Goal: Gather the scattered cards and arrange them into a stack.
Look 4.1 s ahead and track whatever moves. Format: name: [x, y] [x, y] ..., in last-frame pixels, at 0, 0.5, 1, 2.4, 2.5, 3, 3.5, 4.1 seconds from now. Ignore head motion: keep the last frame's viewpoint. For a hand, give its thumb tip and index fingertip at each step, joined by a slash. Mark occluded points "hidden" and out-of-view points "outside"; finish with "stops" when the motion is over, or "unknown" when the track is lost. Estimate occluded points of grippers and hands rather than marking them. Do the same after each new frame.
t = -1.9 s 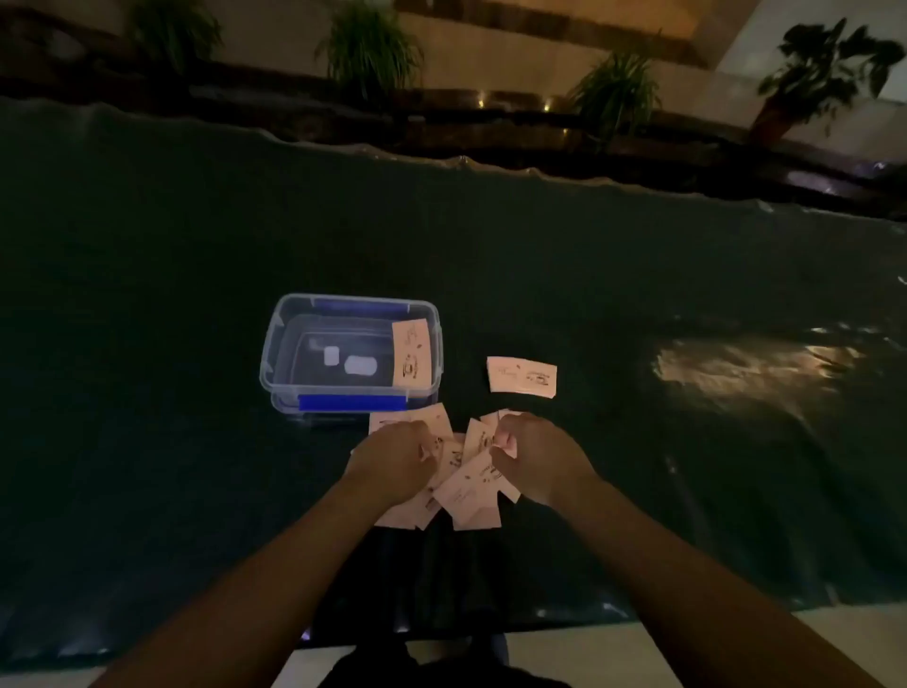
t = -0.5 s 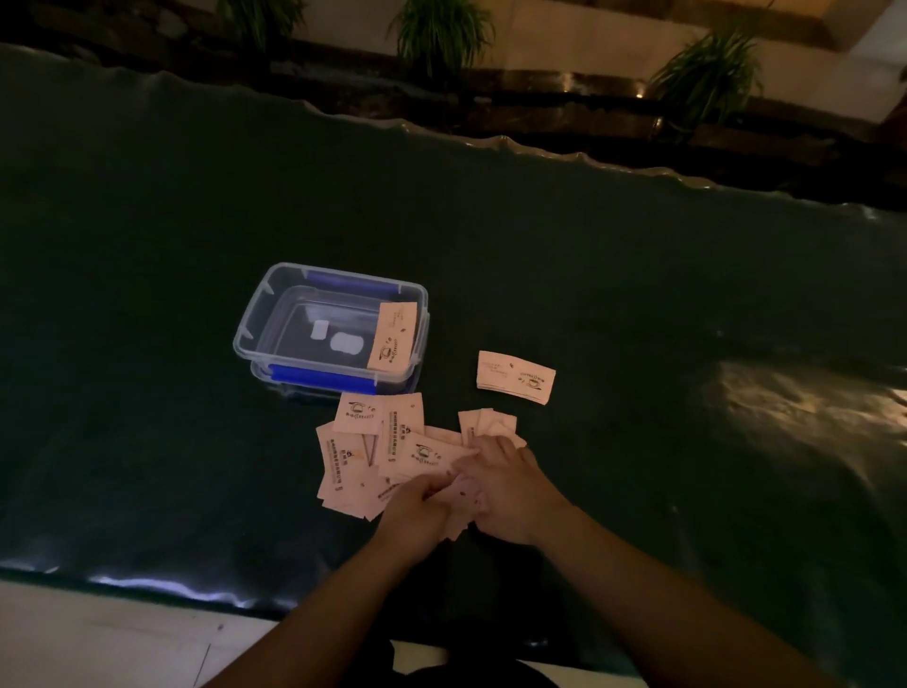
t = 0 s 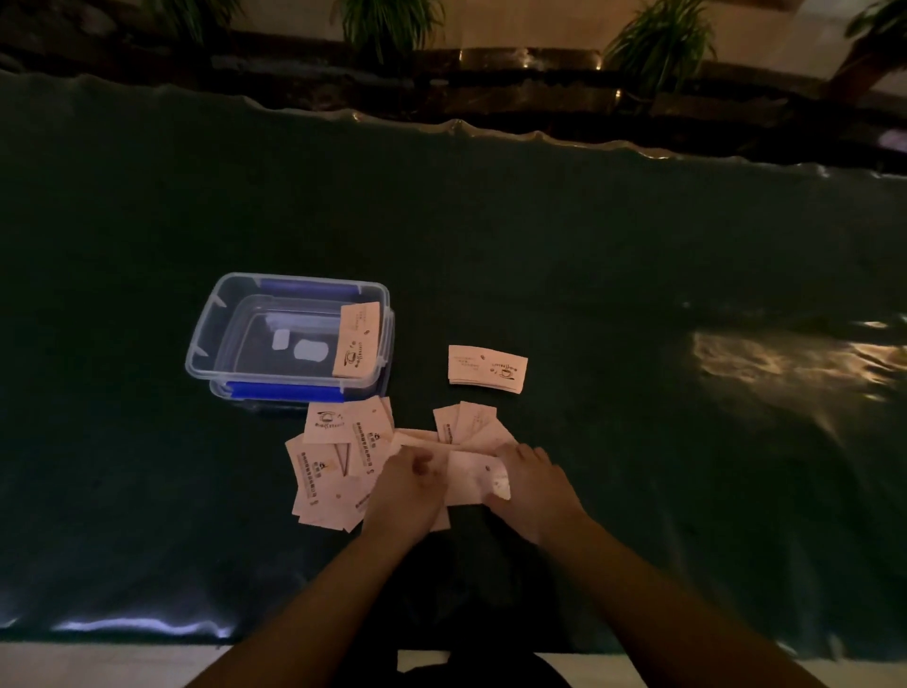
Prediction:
bunch of pink printed cards: [465, 477] [463, 478] [496, 474] [509, 452] [503, 447] [486, 433] [487, 434] [502, 464]
left hand: [434, 467]/[432, 454] [419, 480]/[429, 420] [459, 513]/[437, 452] [497, 490]/[488, 453] [496, 491]/[488, 457] [479, 474]/[473, 454] [505, 473]/[487, 445] [503, 483]/[503, 470]
right hand: [483, 492]/[490, 450] [477, 502]/[476, 456] [486, 506]/[510, 480] [519, 468]/[522, 462] [518, 459]/[523, 454] [504, 449]/[512, 426] [505, 452]/[509, 433] [509, 471]/[513, 471]

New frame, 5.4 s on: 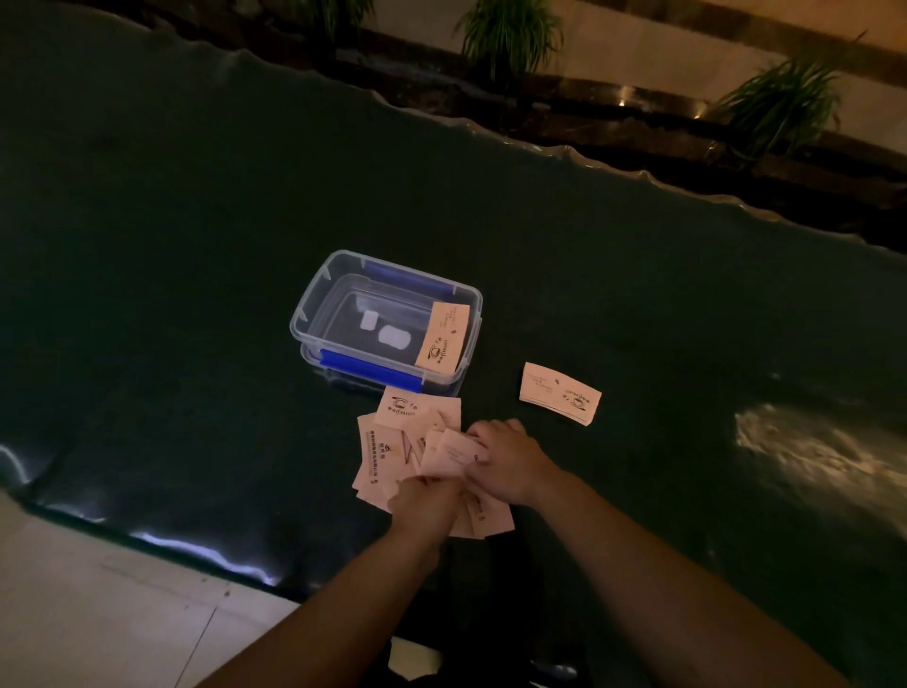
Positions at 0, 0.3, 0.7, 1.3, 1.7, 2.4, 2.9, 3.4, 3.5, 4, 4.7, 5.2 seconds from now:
bunch of pink printed cards: [459, 468] [466, 476] [465, 483] [476, 476] [544, 508] [506, 494] [498, 502] [486, 504] [478, 501] [447, 494] [449, 497] [484, 516]
left hand: [461, 486]/[450, 470] [477, 493]/[466, 477] [488, 506]/[491, 495] [498, 498]/[491, 478] [497, 502]/[494, 508] [470, 512]/[455, 486] [502, 500]/[496, 481] [427, 504]/[409, 452] [426, 500]/[406, 454] [398, 480]/[405, 436] [413, 441]/[411, 407] [400, 422]/[407, 416]
right hand: [462, 469]/[463, 440] [465, 481]/[470, 444] [466, 500]/[465, 454] [476, 500]/[492, 459] [541, 494]/[554, 487] [505, 487]/[512, 476] [490, 504]/[512, 480] [479, 504]/[485, 470] [472, 505]/[472, 468] [441, 516]/[432, 466] [442, 535]/[445, 463] [479, 509]/[487, 478]

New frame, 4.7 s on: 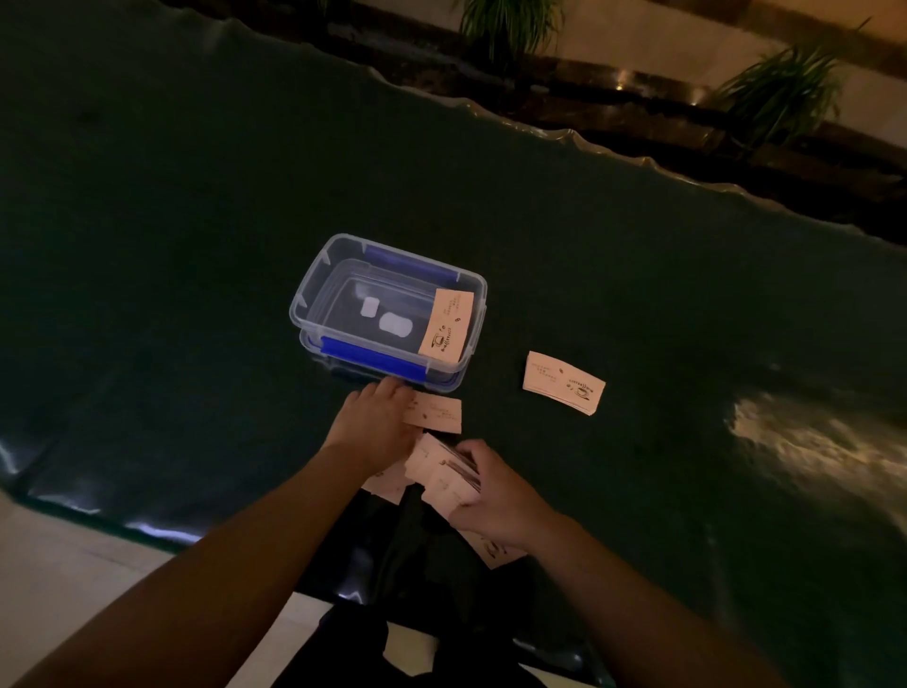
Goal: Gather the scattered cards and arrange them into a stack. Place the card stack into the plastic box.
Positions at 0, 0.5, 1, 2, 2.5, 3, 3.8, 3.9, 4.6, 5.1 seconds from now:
bunch of pink printed cards: [453, 487] [487, 505] [488, 477] [473, 482] [413, 458] [405, 451] [373, 465] [373, 458] [536, 414] [576, 392]
left hand: [416, 430]/[413, 396] [403, 411]/[410, 405] [428, 432]/[432, 410] [361, 461]/[356, 445] [355, 443]/[358, 427] [378, 431]/[373, 412] [376, 455]/[388, 435] [375, 450]/[389, 427] [537, 429]/[516, 385] [572, 389]/[549, 378]
right hand: [446, 525]/[448, 452] [483, 499]/[490, 467] [492, 475]/[492, 441] [480, 468]/[479, 453] [423, 445]/[431, 431] [413, 443]/[423, 426] [368, 442]/[385, 411] [363, 437]/[391, 399] [561, 432]/[588, 422] [588, 396]/[607, 390]

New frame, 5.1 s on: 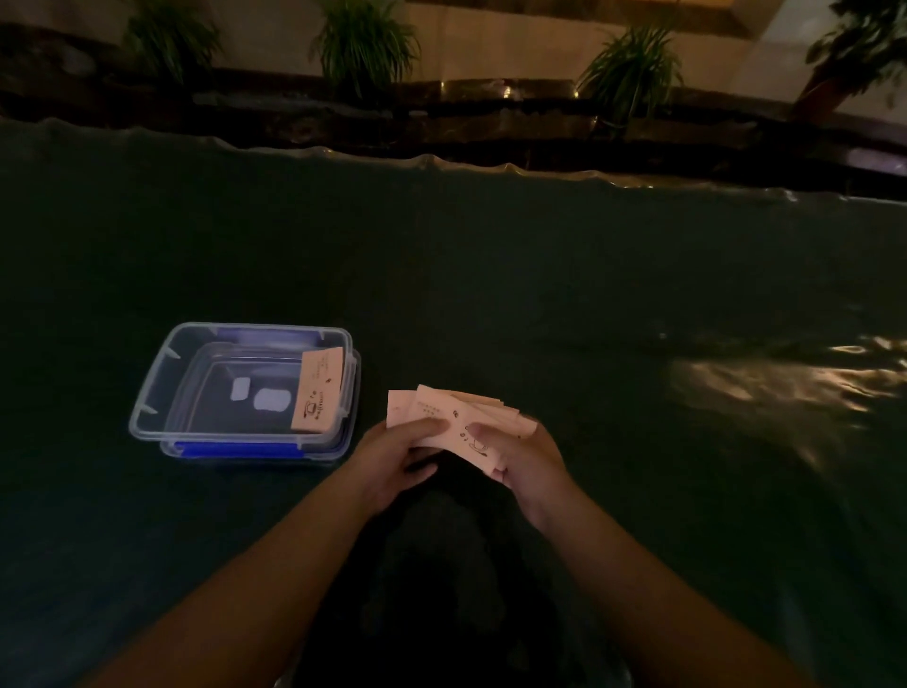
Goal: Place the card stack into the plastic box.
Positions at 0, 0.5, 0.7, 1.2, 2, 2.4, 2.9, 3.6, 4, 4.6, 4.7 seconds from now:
bunch of pink printed cards: [459, 426] [458, 408] [460, 409] [455, 426] [416, 509] [397, 491] [381, 503] [388, 497] [380, 492] stops
left hand: [448, 426]/[435, 416] [453, 403]/[427, 408] [456, 403]/[428, 406] [452, 416]/[432, 416] [425, 497]/[422, 479] [400, 543]/[398, 458] [391, 559]/[381, 457] [397, 542]/[392, 463] [399, 548]/[384, 442] [391, 532]/[391, 462] [393, 531]/[390, 460]
right hand: [467, 429]/[492, 413] [477, 399]/[489, 402] [479, 400]/[489, 406] [471, 422]/[478, 428] [420, 534]/[423, 503] [384, 553]/[406, 462] [376, 559]/[405, 455] [386, 550]/[403, 462] [369, 551]/[400, 446] [365, 544]/[392, 427] [364, 543]/[401, 427]

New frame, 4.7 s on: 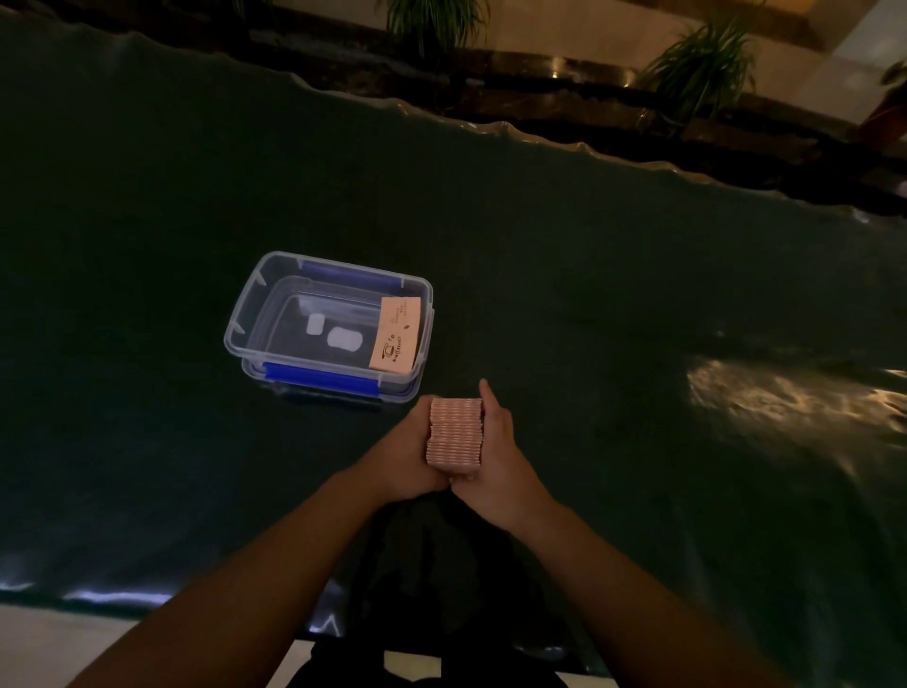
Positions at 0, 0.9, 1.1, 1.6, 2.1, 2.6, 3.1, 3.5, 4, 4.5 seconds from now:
bunch of pink printed cards: [455, 434] [453, 430] [460, 428] [489, 436] [482, 445] [480, 450] [478, 452] [478, 451] [481, 449] [441, 374]
left hand: [468, 472]/[466, 409] [460, 476]/[453, 414] [467, 467]/[465, 422] [461, 480]/[461, 405] [459, 486]/[449, 404] [461, 488]/[443, 412] [461, 491]/[445, 414] [461, 490]/[441, 413] [455, 488]/[449, 423] [414, 393]/[409, 342]
right hand: [437, 480]/[482, 379] [466, 485]/[492, 426] [473, 474]/[487, 429] [505, 490]/[518, 425] [497, 498]/[531, 407] [496, 495]/[534, 405] [497, 496]/[522, 411] [497, 496]/[519, 421] [500, 491]/[514, 429] [445, 436]/[463, 384]

